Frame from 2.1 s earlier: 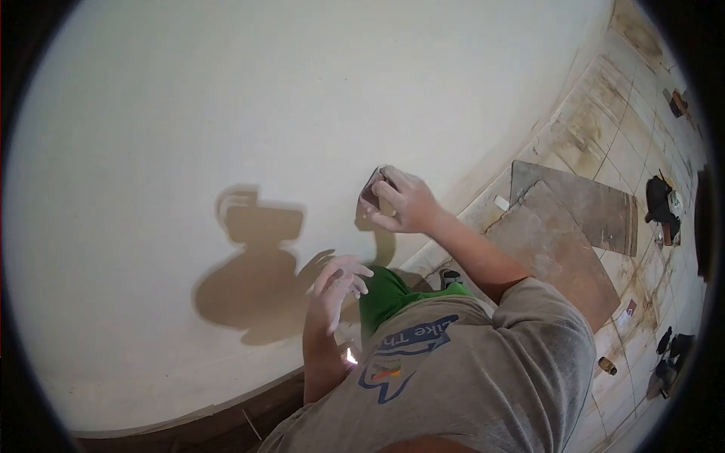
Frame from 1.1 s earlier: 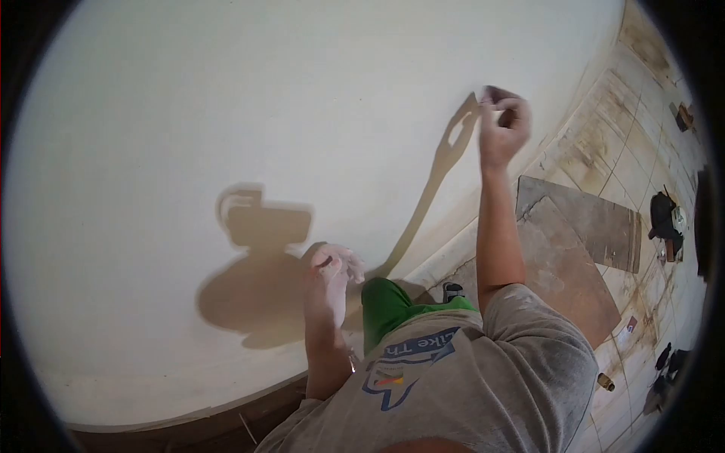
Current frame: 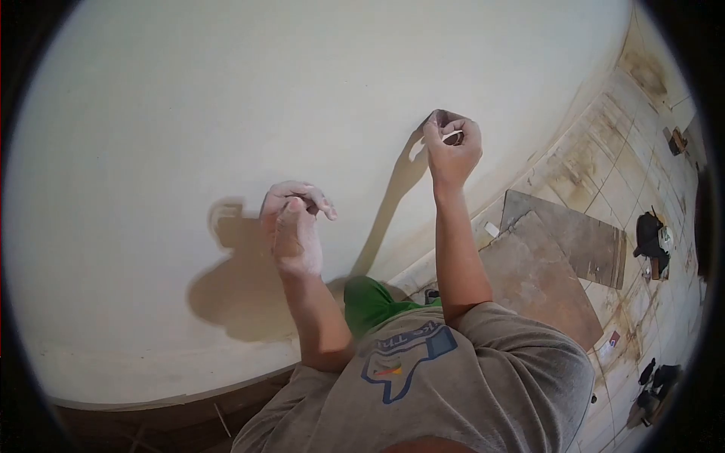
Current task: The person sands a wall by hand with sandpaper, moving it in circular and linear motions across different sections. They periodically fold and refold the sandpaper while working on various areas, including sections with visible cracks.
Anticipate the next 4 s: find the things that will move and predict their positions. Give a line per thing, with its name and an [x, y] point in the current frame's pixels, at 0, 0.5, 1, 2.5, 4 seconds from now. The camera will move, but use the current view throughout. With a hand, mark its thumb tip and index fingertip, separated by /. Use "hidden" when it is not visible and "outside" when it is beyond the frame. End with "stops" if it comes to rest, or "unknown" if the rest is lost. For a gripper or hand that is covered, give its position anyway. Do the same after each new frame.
piece of sandpaper: [449, 122] [472, 130] [402, 131] [229, 43] [235, 133]
left hand: [292, 204]/[307, 191] [271, 210]/[281, 215] [260, 153]/[224, 112] [219, 281]/[226, 277] [228, 291]/[242, 287]
right hand: [430, 125]/[440, 135] [464, 124]/[469, 141] [389, 138]/[400, 140] [226, 84]/[230, 73] [236, 150]/[241, 153]

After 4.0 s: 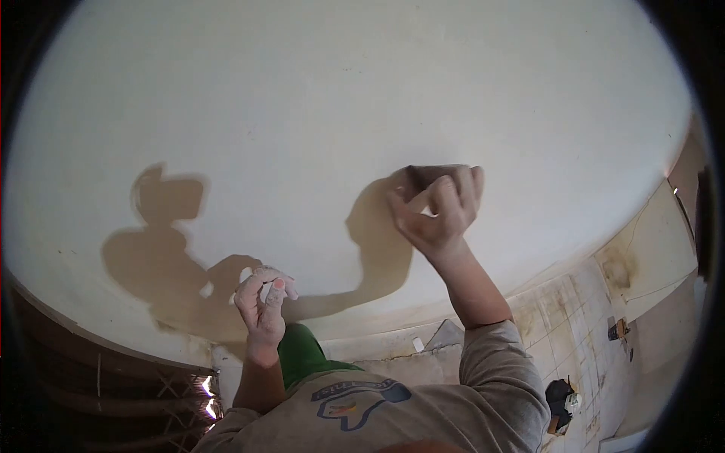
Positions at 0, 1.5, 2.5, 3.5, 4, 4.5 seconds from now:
piece of sandpaper: [428, 178] [349, 223] [400, 234] [373, 271] [340, 263] [337, 260]
left hand: [281, 279]/[288, 283] [282, 281]/[291, 278] [288, 291]/[298, 297] [356, 299]/[361, 263] [333, 271]/[329, 241] [319, 268]/[311, 245]
right hand: [407, 184]/[429, 197] [355, 256]/[360, 257] [394, 256]/[405, 255] [368, 290]/[391, 249] [357, 283]/[367, 251] [363, 276]/[363, 266]

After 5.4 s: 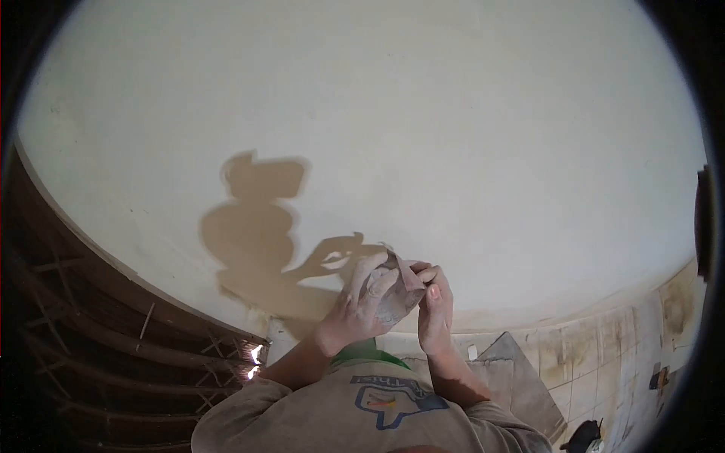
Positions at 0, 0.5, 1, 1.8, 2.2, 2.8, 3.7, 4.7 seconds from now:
piece of sandpaper: [398, 285] [289, 148] [304, 91] [343, 225] hidden hidden [427, 430] [661, 279]
left hand: [401, 301]/[396, 269] [302, 192]/[289, 147] [325, 130]/[295, 70] [358, 237]/[345, 209] [325, 59]/[302, 13] [291, 319]/[295, 308] [418, 432]/[437, 416] [609, 307]/[613, 299]
right hand: [434, 284]/[410, 281] [461, 275]/[437, 272] [456, 268]/[431, 274] [420, 267]/[405, 281] [429, 274]/[421, 282] [338, 359]/[335, 361] [431, 435]/[418, 416] [655, 290]/[669, 262]

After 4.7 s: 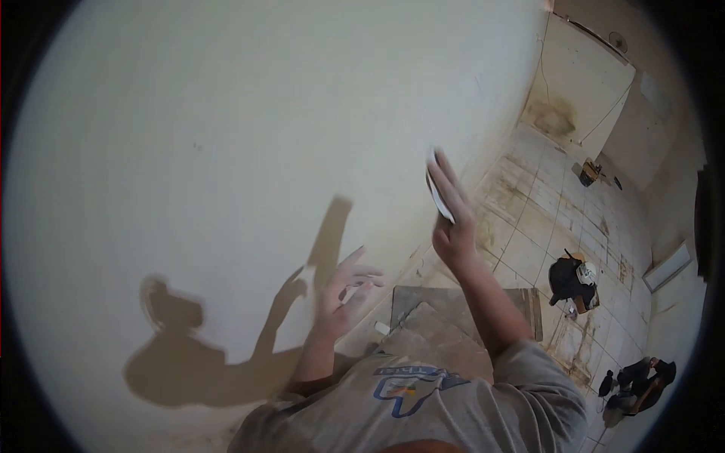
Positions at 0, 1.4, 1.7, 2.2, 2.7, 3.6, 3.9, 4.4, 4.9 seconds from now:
piece of sandpaper: [438, 195] [481, 122] [473, 83] [478, 82] [492, 79] [506, 61] [475, 72] [499, 50] [470, 109]
left hand: [370, 291]/[375, 274] [459, 150]/[460, 147] [459, 144]/[457, 143] [457, 144]/[457, 144] [475, 133]/[469, 136] [502, 116]/[495, 122] [492, 115]/[491, 117] [476, 128]/[475, 130] [471, 131]/[471, 134]
right hand: [444, 209]/[431, 167] [483, 118]/[471, 118] [474, 92]/[471, 79] [473, 91]/[472, 79] [486, 85]/[490, 72] [502, 62]/[501, 57] [482, 83]/[476, 69] [494, 57]/[496, 46] [467, 117]/[467, 102]

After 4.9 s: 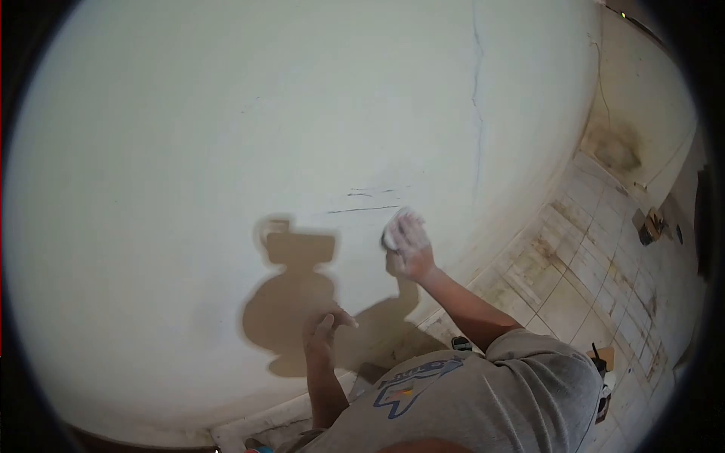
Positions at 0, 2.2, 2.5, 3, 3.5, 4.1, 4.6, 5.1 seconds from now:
piece of sandpaper: [400, 230] hidden [484, 60] [475, 216] [507, 148] [491, 146] [478, 144] [460, 249]

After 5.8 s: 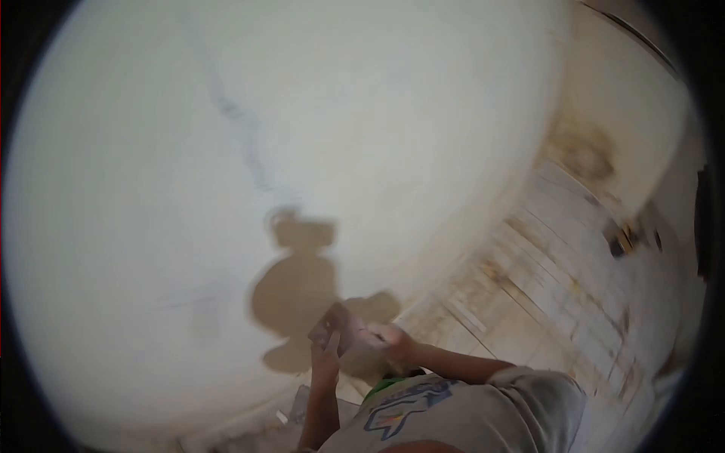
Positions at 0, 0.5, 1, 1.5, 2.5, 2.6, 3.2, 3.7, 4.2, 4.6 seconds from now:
piece of sandpaper: [340, 328] [294, 263] [228, 157] [253, 195] [223, 127] [275, 182] [371, 318] [286, 160] [279, 194] [231, 98]
left hand: [335, 333]/[329, 317] [308, 275]/[293, 254] [261, 166]/[231, 134] [273, 204]/[248, 173] [260, 144]/[236, 105] [297, 197]/[280, 159] [360, 321]/[364, 311] [272, 333]/[282, 322] [279, 349]/[286, 344] [290, 337]/[297, 332]
right hand: [365, 340]/[368, 336] [379, 326]/[381, 322] [409, 290]/[410, 294] [420, 275]/[420, 280] [417, 272]/[416, 276] [416, 281]/[415, 286] [390, 321]/[387, 299] [298, 210]/[269, 169] [282, 222]/[262, 190] [230, 130]/[203, 99]

